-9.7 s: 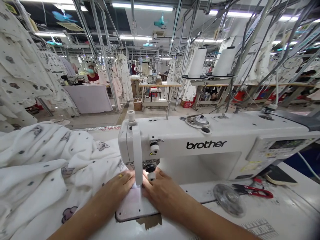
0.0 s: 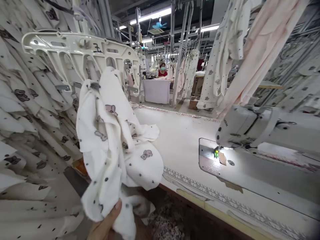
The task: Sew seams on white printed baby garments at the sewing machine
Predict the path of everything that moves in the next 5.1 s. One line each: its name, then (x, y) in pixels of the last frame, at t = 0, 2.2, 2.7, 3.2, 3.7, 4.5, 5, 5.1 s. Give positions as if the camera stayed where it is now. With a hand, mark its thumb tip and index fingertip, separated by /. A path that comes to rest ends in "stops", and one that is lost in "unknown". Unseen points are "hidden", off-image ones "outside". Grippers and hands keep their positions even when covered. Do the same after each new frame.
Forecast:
white printed baby garment: hidden (159, 125) (158, 135) (168, 134) (170, 129) (181, 130) (178, 128) (181, 127)

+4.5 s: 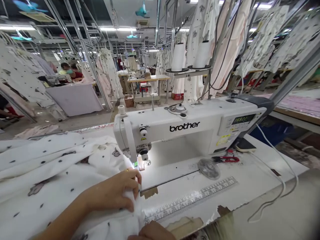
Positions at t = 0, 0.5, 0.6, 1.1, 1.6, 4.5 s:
white printed baby garment: (65, 177) (56, 179) (53, 179) (44, 181) (43, 182) (73, 166)
left hand: (135, 212)/(137, 203) (131, 207)/(125, 199) (129, 207)/(124, 200) (118, 208)/(115, 204) (131, 216)/(126, 216) (135, 157)/(129, 162)

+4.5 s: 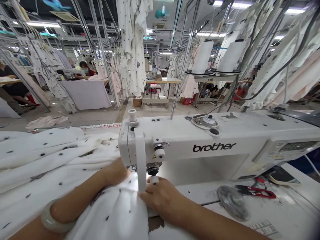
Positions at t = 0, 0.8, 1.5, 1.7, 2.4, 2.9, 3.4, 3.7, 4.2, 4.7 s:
white printed baby garment: (65, 173) (51, 188) (62, 182) (65, 181) (76, 179) (65, 179) (56, 179) (55, 180) (58, 183) (59, 181)
left hand: (138, 168)/(131, 173) outside/(145, 196) (129, 195)/(131, 206) (126, 204)/(143, 200) (129, 206)/(142, 195) (117, 215)/(146, 195) (118, 203)/(143, 189) (123, 202)/(144, 188) (127, 206)/(140, 196) (130, 208)/(144, 201)
right hand: (144, 200)/(145, 201) (145, 212)/(156, 222) (145, 204)/(148, 201) (147, 205)/(152, 204) (149, 190)/(150, 191) (147, 198)/(147, 197) (146, 191)/(150, 186) (148, 188)/(150, 186) (148, 222)/(148, 213) (147, 232)/(148, 222)

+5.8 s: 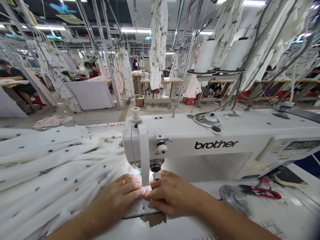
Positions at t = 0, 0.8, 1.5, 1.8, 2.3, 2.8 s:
white printed baby garment: (60, 172) (66, 172) (61, 174) (67, 172) (58, 174) (58, 176)
left hand: (138, 195)/(146, 194) (136, 189)/(145, 188) (134, 193)/(144, 187) (134, 192)/(145, 188) (135, 184)/(142, 179) (132, 181)/(142, 177)
right hand: (150, 207)/(150, 203) (149, 191)/(151, 193) (149, 193)/(147, 194) (150, 193)/(151, 195) (147, 189)/(154, 190) (146, 189)/(149, 183)

